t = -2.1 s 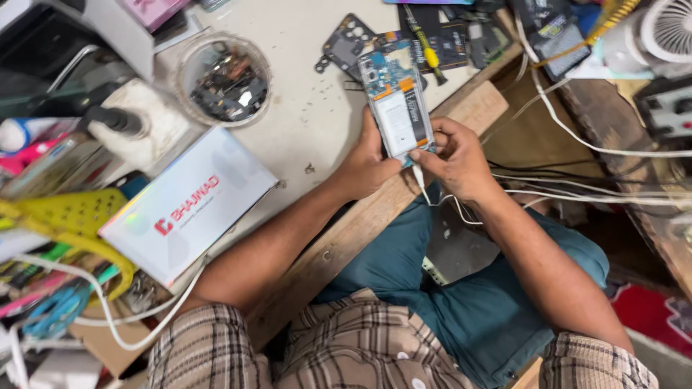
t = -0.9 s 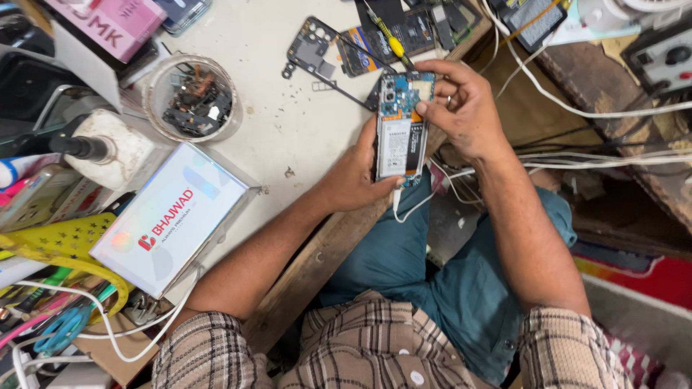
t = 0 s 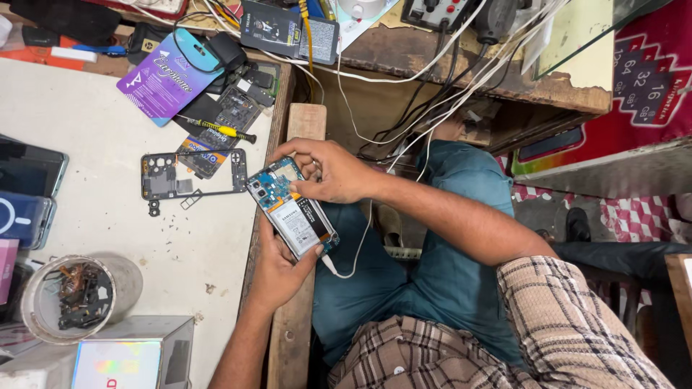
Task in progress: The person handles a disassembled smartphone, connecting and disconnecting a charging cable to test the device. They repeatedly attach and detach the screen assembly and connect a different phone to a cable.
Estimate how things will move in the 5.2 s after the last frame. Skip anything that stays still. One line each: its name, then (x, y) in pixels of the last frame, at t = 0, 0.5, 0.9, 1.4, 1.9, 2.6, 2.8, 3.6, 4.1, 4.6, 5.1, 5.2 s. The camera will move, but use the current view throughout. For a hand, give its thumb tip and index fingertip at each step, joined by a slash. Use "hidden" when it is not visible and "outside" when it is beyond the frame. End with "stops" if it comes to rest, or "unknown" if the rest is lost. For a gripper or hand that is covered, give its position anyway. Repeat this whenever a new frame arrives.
opened smartphone with exposed battery and blue circuit board: (292, 210) (291, 213) (288, 213) (289, 212) (297, 212) (311, 207) (311, 206) (314, 206) (311, 207) (321, 214) (316, 214) (307, 209)
left hand: (318, 248)/(276, 195) (317, 249)/(278, 199) (315, 250)/(274, 201) (315, 248)/(276, 197) (319, 252)/(280, 196) (328, 251)/(291, 194) (328, 250)/(289, 194) (329, 248)/(291, 194) (330, 247)/(295, 189) (335, 260)/(305, 200) (331, 258)/(309, 205) (327, 251)/(305, 207)
right hand: (292, 189)/(271, 161) (290, 194)/(273, 165) (288, 194)/(271, 164) (293, 187)/(271, 160) (307, 186)/(280, 161) (325, 182)/(303, 155) (321, 182)/(301, 153) (312, 188)/(308, 157) (303, 191)/(301, 159) (326, 195)/(311, 164) (324, 196)/(306, 160) (322, 194)/(306, 154)

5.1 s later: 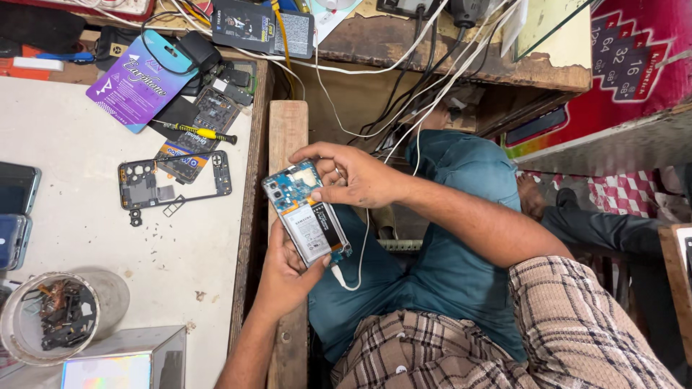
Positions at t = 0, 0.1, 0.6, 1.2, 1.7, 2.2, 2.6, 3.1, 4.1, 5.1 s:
opened smartphone with exposed battery and blue circuit board: (307, 216) (297, 212) (219, 224) (214, 225) (211, 225) (207, 224) (208, 222) (208, 222) (211, 220) (216, 214)
white charging cable: (338, 276) (338, 276) (302, 213) (287, 205) (290, 209) (289, 193) (289, 196) (284, 209) stops
left hand: (325, 260)/(299, 208) (321, 254)/(295, 210) (275, 224)/(251, 208) (264, 218)/(245, 206) (264, 219)/(233, 199) (258, 220)/(219, 197) (259, 218)/(223, 198) (258, 218)/(226, 197) (264, 220)/(226, 197) (271, 217)/(258, 205)
right hand: (314, 198)/(293, 161) (312, 196)/(292, 156) (294, 228)/(290, 209) (283, 214)/(278, 202) (280, 215)/(281, 204) (289, 195)/(289, 182) (289, 190)/(292, 181) (283, 203)/(283, 196) (287, 203)/(288, 196) (290, 203)/(292, 197)

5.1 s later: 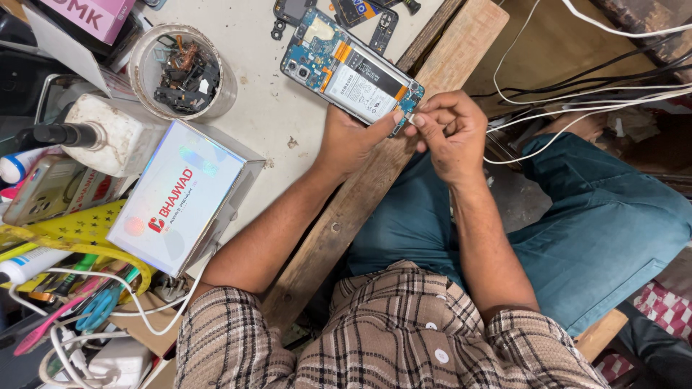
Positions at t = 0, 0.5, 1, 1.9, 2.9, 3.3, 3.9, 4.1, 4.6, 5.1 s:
opened smartphone with exposed battery and blue circuit board: (353, 73) (347, 63) (343, 69) (397, 110) (425, 124) (429, 130) stops
white charging cable: (414, 120) (412, 108) (416, 111) (414, 189) (418, 203) stops
left hand: (398, 115)/(395, 93) (392, 104)/(384, 85) (392, 107)/(384, 80) (402, 166)/(420, 127) (415, 179)/(425, 144) (415, 183)/(424, 144) (421, 183)/(434, 142) (420, 183)/(430, 141) (421, 183)/(432, 139) (420, 187)/(435, 148)
right hand: (420, 114)/(427, 110) (413, 108)/(415, 100) (411, 109)/(418, 102) (456, 103)/(468, 101) (428, 117)/(435, 107) (432, 122)/(440, 114) (446, 112)/(474, 62) (440, 112)/(461, 59) (434, 112)/(462, 69) (438, 113)/(458, 67)

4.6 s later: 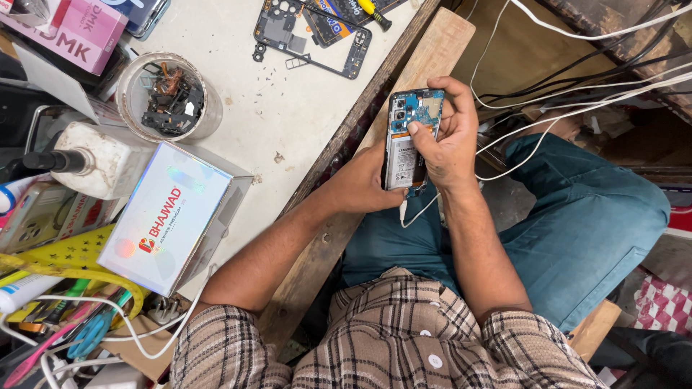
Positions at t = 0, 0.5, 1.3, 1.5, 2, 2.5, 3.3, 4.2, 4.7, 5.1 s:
right hand: (412, 124)/(434, 82) (415, 125)/(431, 81) (429, 120)/(430, 76) (424, 124)/(428, 80) (420, 116)/(427, 76) (425, 118)/(427, 77) (422, 119)/(426, 80) stops

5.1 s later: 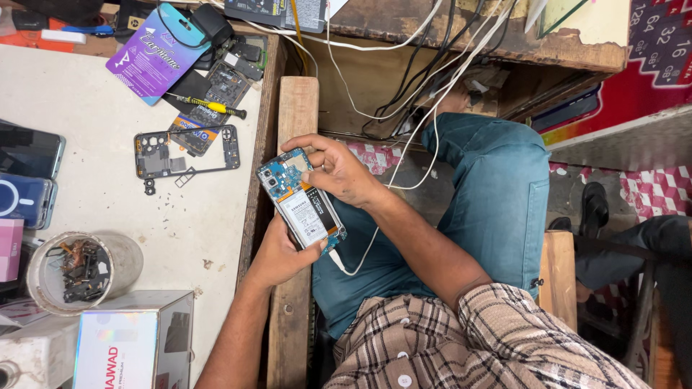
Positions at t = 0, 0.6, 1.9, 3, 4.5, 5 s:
opened smartphone with exposed battery and blue circuit board: (302, 203) (302, 201) (298, 202) (309, 184) stops
left hand: (322, 243)/(312, 205) (322, 240)/(315, 206) (319, 241)/(311, 207) (323, 228)/(317, 193) (331, 231)/(324, 200) (330, 229)/(323, 194)
right hand: (301, 179)/(285, 148) (298, 180)/(285, 147) (303, 178)/(281, 142) (319, 160)/(302, 125) (313, 158)/(304, 126) (302, 159)/(292, 116)

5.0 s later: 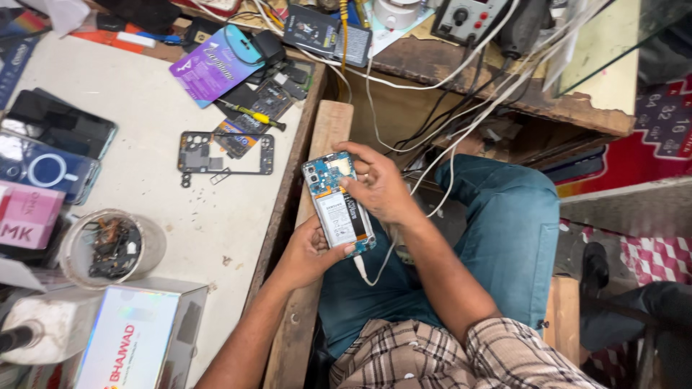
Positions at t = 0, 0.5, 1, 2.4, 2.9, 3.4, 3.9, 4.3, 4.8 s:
opened smartphone with exposed battery and blue circuit board: (338, 205) (323, 195) (302, 184) (320, 188) (335, 195) (333, 193) (328, 193) (327, 195) (314, 187)
left hand: (351, 248)/(348, 215) (342, 237)/(336, 203) (328, 222)/(313, 194) (339, 229)/(328, 198) (346, 239)/(338, 217) (348, 240)/(340, 212) (345, 236)/(339, 210) (344, 237)/(338, 210) (337, 227)/(324, 200)
right hand: (338, 178)/(333, 140) (492, 157)/(575, 57) (315, 186)/(307, 146) (340, 174)/(328, 161) (340, 173)/(339, 162) (333, 174)/(337, 164) (332, 172)/(333, 159) (329, 174)/(331, 162) (326, 184)/(324, 149)

